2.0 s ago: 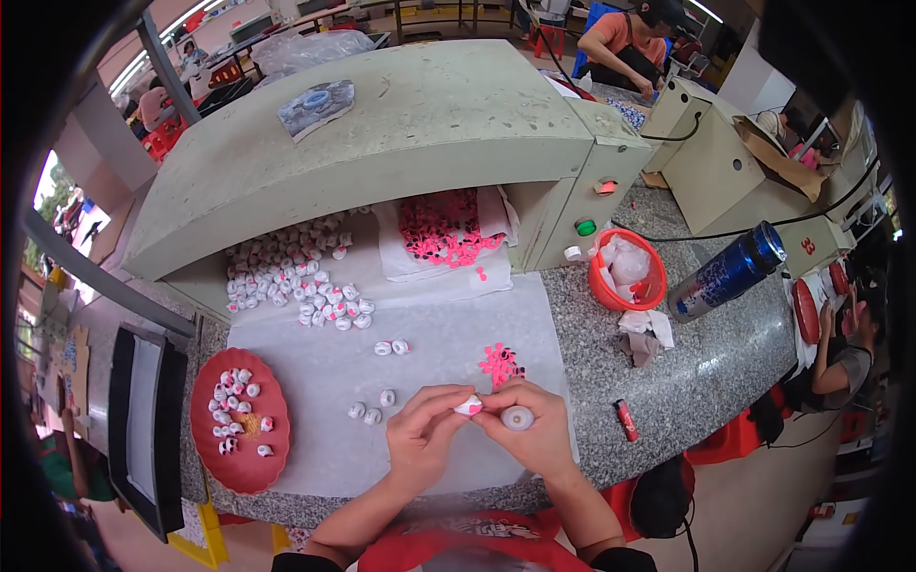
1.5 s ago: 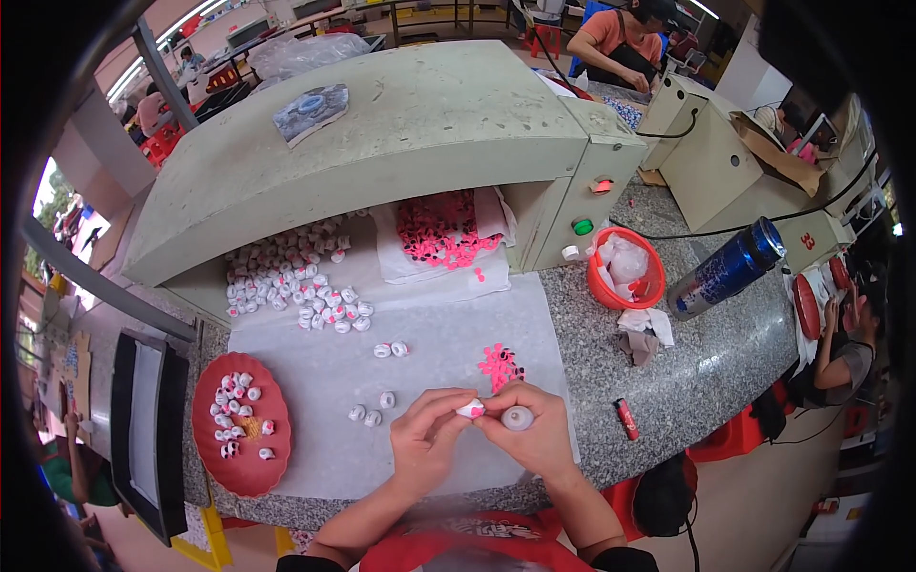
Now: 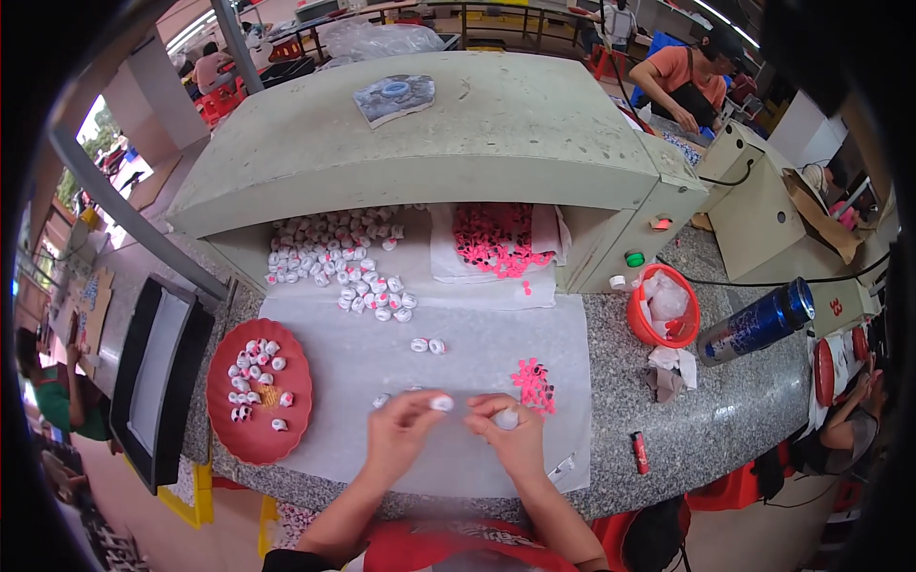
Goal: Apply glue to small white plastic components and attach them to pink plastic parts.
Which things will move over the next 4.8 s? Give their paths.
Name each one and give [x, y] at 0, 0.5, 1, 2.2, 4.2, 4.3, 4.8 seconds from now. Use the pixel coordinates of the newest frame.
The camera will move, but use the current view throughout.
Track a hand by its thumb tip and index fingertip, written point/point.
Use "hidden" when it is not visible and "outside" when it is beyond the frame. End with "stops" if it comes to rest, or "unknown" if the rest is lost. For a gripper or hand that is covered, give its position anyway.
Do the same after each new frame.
small glue bottle: [505, 418] [520, 423] [529, 414] [534, 410] [539, 476] [545, 473] [549, 474]
small white plastic figure: [418, 345] [418, 344] [487, 409] [497, 409] [489, 401] stops
left hand: [426, 409]/[425, 391] [408, 351]/[410, 332] [479, 419]/[484, 398] [493, 422]/[498, 395] [485, 414]/[484, 388] stops
right hand: [474, 417]/[483, 406] [500, 420]/[512, 406] [493, 420]/[502, 392] [503, 412]/[502, 404] [522, 464]/[536, 446] [527, 463]/[541, 445] unknown

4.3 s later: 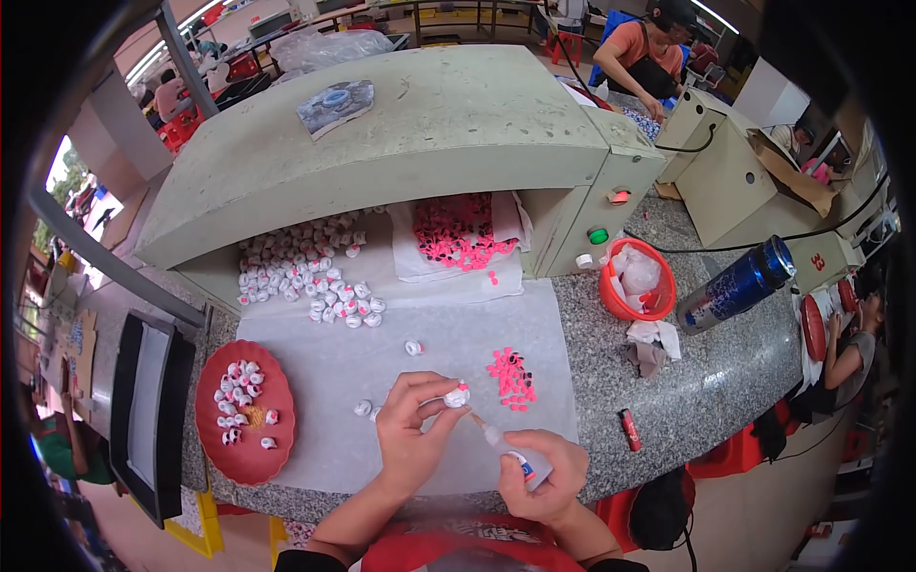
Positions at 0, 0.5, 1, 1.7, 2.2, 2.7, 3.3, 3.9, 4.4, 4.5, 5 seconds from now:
small glue bottle: [524, 462] [528, 462] [532, 463] [532, 404] [527, 424] [528, 423] [529, 422] [538, 418] [536, 414] [539, 416] [530, 418]
small white plastic figure: [457, 396] [458, 398] [457, 400] [450, 386] [474, 395] [482, 402] [483, 404] [493, 410] [491, 410] [492, 408] [488, 398]
tiny pink plastic part: hidden hidden hidden [507, 401] [478, 419] [487, 410] [487, 411] [489, 408] stops
left hand: [459, 409]/[454, 383] [461, 413]/[455, 382] [460, 415]/[454, 384] [449, 407]/[443, 373] [470, 413]/[469, 384] [475, 422]/[480, 393] [476, 416]/[484, 395] [481, 421]/[482, 401] [483, 425]/[480, 407] [482, 423]/[480, 405] [479, 417]/[480, 390]

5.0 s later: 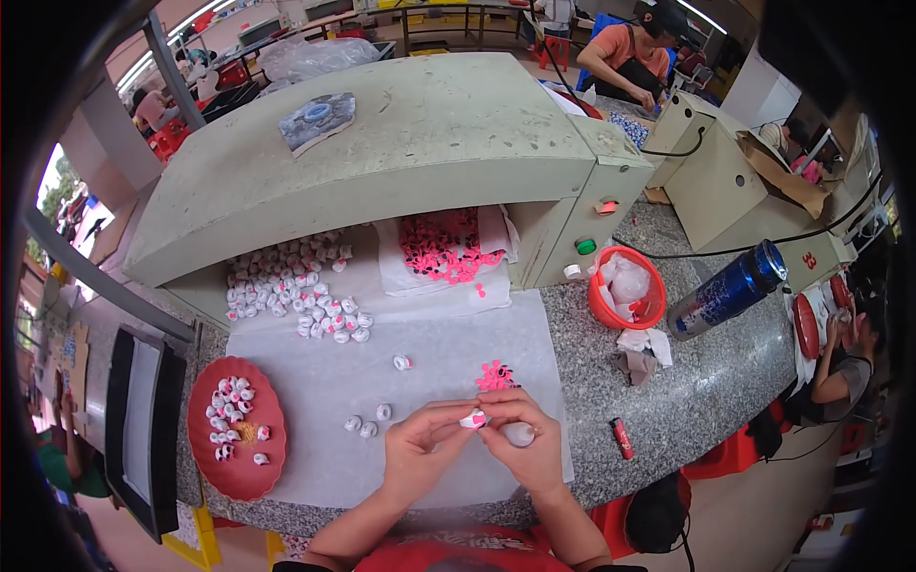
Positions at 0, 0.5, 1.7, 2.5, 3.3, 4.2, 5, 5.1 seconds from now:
small glue bottle: [518, 433] [488, 430] [517, 466] [512, 472] [523, 468] [550, 413] [517, 430] [516, 432]
small white plastic figure: [472, 419] [291, 400] [253, 434] stops
small white plastic figure: [402, 362] [402, 362] [450, 405] [448, 407] [449, 411] hidden [465, 422] [467, 423]
left hand: [467, 433]/[467, 407] [302, 415]/[294, 400] [454, 417]/[445, 389] [450, 418]/[444, 393] [451, 428]/[445, 395] unknown
right hand: [481, 431]/[484, 412] [460, 429]/[457, 410] [497, 455]/[514, 438] [492, 458]/[505, 444] [502, 461]/[514, 444] [542, 416]/[541, 408] [480, 431]/[488, 422] [480, 431]/[487, 423]

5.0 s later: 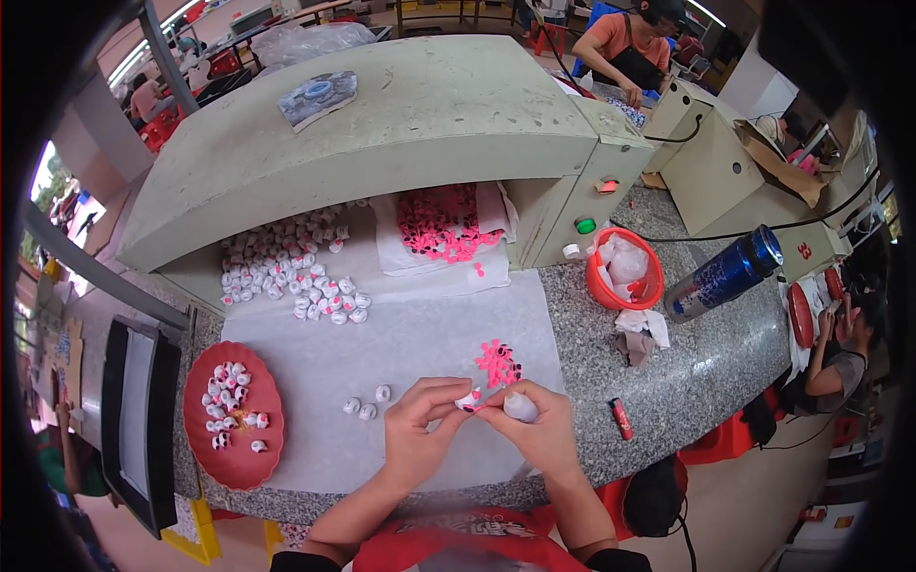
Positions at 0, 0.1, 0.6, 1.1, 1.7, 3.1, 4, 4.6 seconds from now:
small glue bottle: [520, 408] [518, 410] [518, 415] [514, 416] [527, 402] [516, 394] [521, 451] [515, 457]
small white plastic figure: [468, 400] [470, 401] [471, 402] [469, 403] [484, 410] hidden hidden hidden
small white plastic figure: [382, 393] [382, 393] [382, 393] [382, 393] [382, 393] [425, 381] [452, 393] [448, 391]
left hand: [465, 411]/[465, 384] [464, 414]/[466, 387] [467, 413]/[470, 389] [465, 411]/[470, 389] [477, 425]/[480, 400] [417, 388]/[425, 363] [455, 405]/[447, 377] [449, 404]/[444, 379]
right hand: [483, 409]/[490, 400] [482, 410]/[489, 401] [482, 413]/[486, 395] [482, 414]/[485, 398] [486, 416]/[492, 395] [504, 405]/[518, 375] [501, 443]/[516, 426] [495, 448]/[507, 431]

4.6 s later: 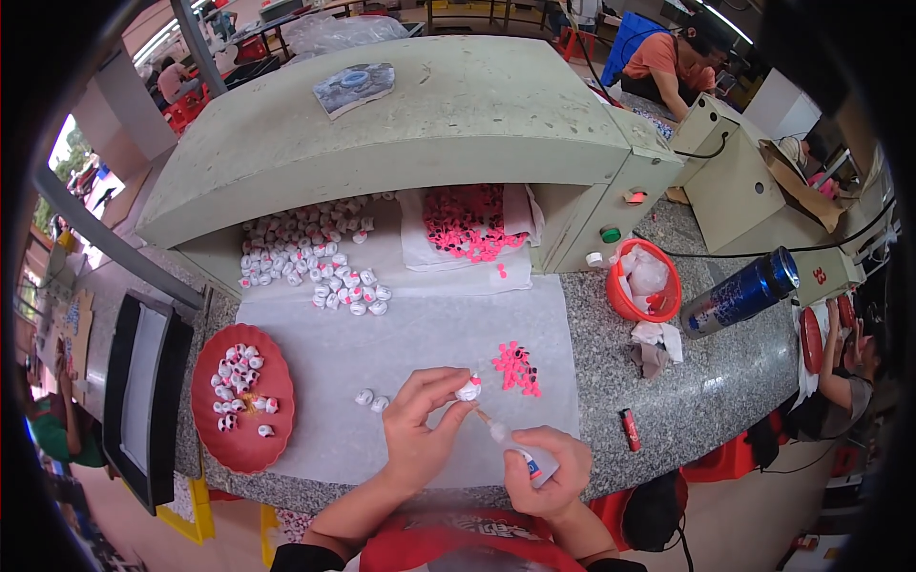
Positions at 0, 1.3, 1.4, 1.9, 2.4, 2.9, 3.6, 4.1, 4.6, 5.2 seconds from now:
small glue bottle: [530, 459] [539, 445] [560, 410] [520, 386] [537, 417] [533, 427] [533, 426] [536, 420] [466, 410] [498, 404]
small white plastic figure: [468, 389] [467, 388] [464, 386] [442, 378] [481, 400] [484, 409] [485, 412] [486, 419] [408, 405] hidden
left hand: [466, 402]/[465, 376] [469, 406]/[463, 371] [465, 404]/[459, 369] [448, 398]/[440, 366] [473, 411]/[479, 387] [476, 421]/[482, 398] [480, 424]/[483, 401] [479, 433]/[478, 406] [406, 414]/[403, 399] [361, 398]/[364, 382]
right hand: [511, 449]/[525, 433] [528, 440]/[539, 420] [546, 413]/[551, 396] [519, 383]/[521, 377] [497, 413]/[502, 404] [494, 421]/[499, 405] [495, 421]/[501, 407] [494, 428]/[497, 410] [433, 413]/[436, 402] [478, 409]/[489, 385]

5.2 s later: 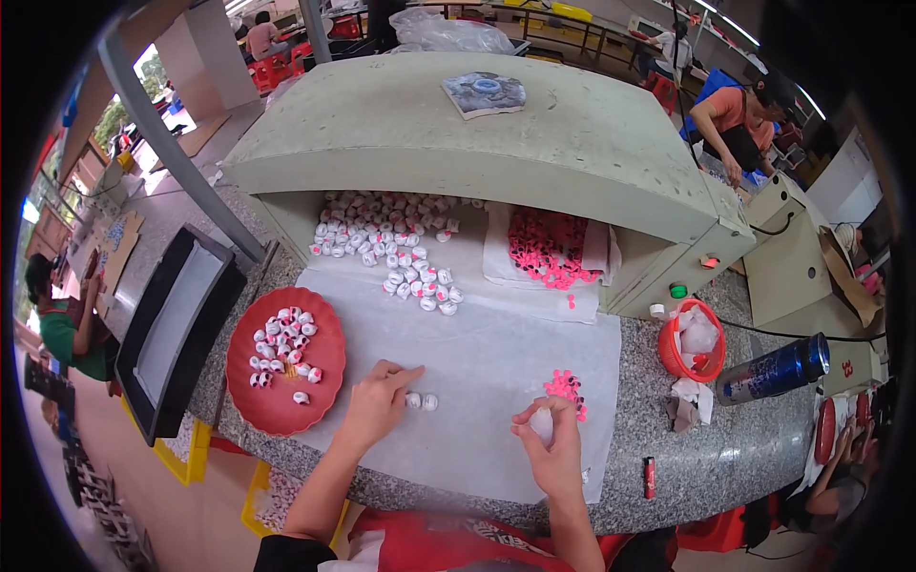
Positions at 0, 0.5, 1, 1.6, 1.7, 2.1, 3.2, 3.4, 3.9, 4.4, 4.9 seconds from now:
small glue bottle: [542, 425] [575, 430] [601, 453] [601, 461] [606, 464] [602, 465] [575, 477] [570, 479] [581, 479] [596, 451] [607, 429]
small white plastic figure: [412, 400] [483, 390] [523, 396] [526, 407] [530, 408] [529, 404] [529, 399] [527, 399] [523, 400] [522, 401] [507, 391]
left hand: [407, 390]/[414, 376] [475, 397]/[485, 373] [505, 393]/[525, 374] [515, 399]/[534, 383] [518, 411]/[532, 388] [522, 420]/[523, 387] [525, 414]/[521, 388] [521, 413]/[519, 387] [516, 417]/[516, 385] [513, 420]/[514, 385] [501, 410]/[502, 377]
right hand: [521, 425]/[539, 405] [563, 434]/[577, 412] [595, 449]/[607, 428] [592, 457]/[608, 436] [594, 460]/[612, 438] [586, 462]/[607, 441] [556, 461]/[577, 448] [552, 464]/[573, 450] [561, 465]/[580, 451] unknown

